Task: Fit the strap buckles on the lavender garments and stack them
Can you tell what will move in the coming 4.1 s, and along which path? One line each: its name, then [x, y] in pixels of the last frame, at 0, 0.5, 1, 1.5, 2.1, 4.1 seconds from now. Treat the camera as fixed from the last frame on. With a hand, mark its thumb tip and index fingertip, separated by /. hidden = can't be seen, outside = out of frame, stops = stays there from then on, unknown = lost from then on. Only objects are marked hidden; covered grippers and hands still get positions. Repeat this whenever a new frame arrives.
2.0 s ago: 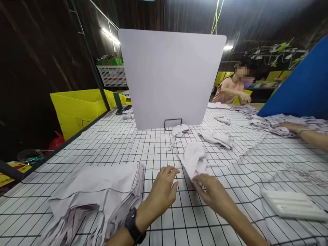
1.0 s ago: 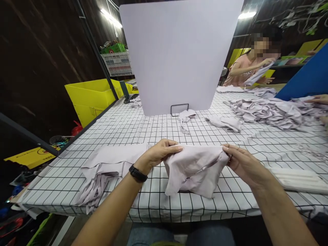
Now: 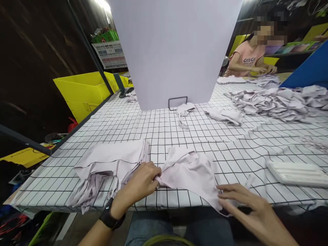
lavender strappy garment: [191, 174] [194, 180] [211, 177] [212, 181] [186, 174] [226, 223]
left hand: [154, 179]/[159, 181] [189, 159]/[195, 158] [201, 156]/[194, 155] [181, 165]/[172, 164] [206, 150]/[197, 147] [159, 167]/[162, 159]
right hand: [218, 199]/[216, 198] [201, 158]/[203, 162] [235, 158]/[230, 163] [238, 143]/[238, 146] [183, 163]/[180, 149] [281, 190]/[278, 178]

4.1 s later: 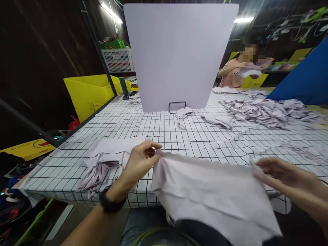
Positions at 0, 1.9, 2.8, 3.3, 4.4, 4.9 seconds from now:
lavender strappy garment: [213, 197] [186, 159] [191, 157] [188, 155] stops
left hand: [161, 155]/[164, 149] [220, 180]/[219, 167] [214, 185]/[215, 188] [203, 168]/[204, 167] [201, 162]/[201, 168] [201, 164]/[201, 168]

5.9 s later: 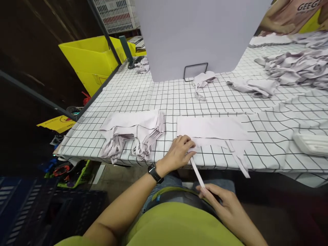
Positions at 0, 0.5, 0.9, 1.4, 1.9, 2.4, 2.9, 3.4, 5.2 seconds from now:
lavender strappy garment: [212, 132] [214, 133] [216, 129] [215, 128] [213, 127] [213, 126] [213, 125] [212, 125] [162, 149]
left hand: [197, 153]/[196, 149] [195, 152]/[198, 150] [211, 161]/[214, 158] [202, 152]/[205, 156] [199, 141]/[202, 139] [198, 134]/[201, 136] [200, 134]/[200, 139] [200, 134]/[200, 140] [123, 143]/[115, 137]
right hand: [202, 190]/[201, 199] [244, 191]/[229, 185] [213, 160]/[206, 160] [206, 157]/[202, 165] [207, 143]/[209, 154] [202, 132]/[204, 141] [203, 131]/[205, 139] [203, 129]/[206, 138] unknown

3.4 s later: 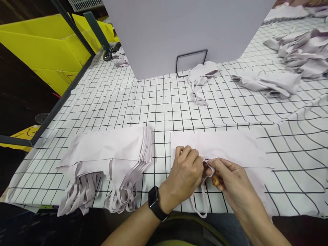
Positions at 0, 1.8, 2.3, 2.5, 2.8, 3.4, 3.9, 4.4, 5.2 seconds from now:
lavender strappy garment: [218, 150] hidden [97, 166] [100, 158] stops
lavender strappy garment: [201, 74] [201, 74] [201, 74] [201, 74] [200, 73] [209, 108] [209, 136] [205, 164] [198, 173]
left hand: [201, 162]/[201, 169] outside [63, 147]/[65, 140] [71, 143]/[76, 135] [66, 144]/[75, 138] [185, 153]/[193, 149] [199, 129]/[203, 128] [177, 191]/[186, 191] [180, 156]/[180, 159]

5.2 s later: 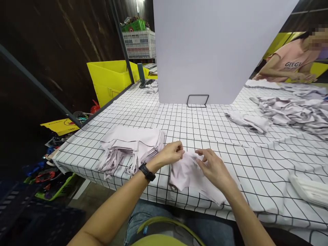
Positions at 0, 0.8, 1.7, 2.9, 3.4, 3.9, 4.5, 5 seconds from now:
lavender strappy garment: [194, 175] [201, 175] [219, 172] [309, 152] outside [230, 230] [209, 166] [205, 160]
left hand: [183, 151]/[183, 154] [217, 148]/[214, 141] [223, 164]/[215, 145] [188, 82]/[187, 81] unknown
right hand: [197, 158]/[194, 153] [204, 155]/[199, 146] [230, 147]/[227, 152] unknown

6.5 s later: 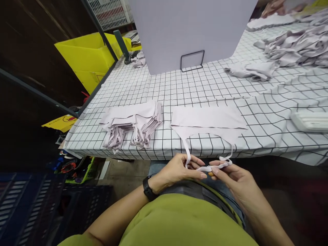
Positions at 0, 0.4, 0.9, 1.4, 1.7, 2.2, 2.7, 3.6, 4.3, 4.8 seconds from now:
lavender strappy garment: [208, 122] [208, 121] [208, 121] [209, 120] [209, 120] [209, 121] [209, 121] [208, 120] [205, 121] [200, 123]
left hand: [211, 178]/[206, 167] [217, 170]/[206, 171] [217, 170]/[208, 170] [216, 165]/[210, 168] [209, 163]/[207, 167] [202, 159]/[203, 163] [201, 158]/[201, 163] [198, 153]/[197, 159] [206, 145]/[204, 149] [234, 137]/[239, 130]
right hand: [213, 166]/[210, 164] [212, 167]/[213, 167] [214, 168]/[214, 170] [215, 167]/[214, 167] [212, 166]/[213, 166] [207, 162]/[208, 162] [207, 158]/[209, 162] [203, 162]/[206, 163] [250, 154]/[245, 158] [261, 133]/[257, 136]

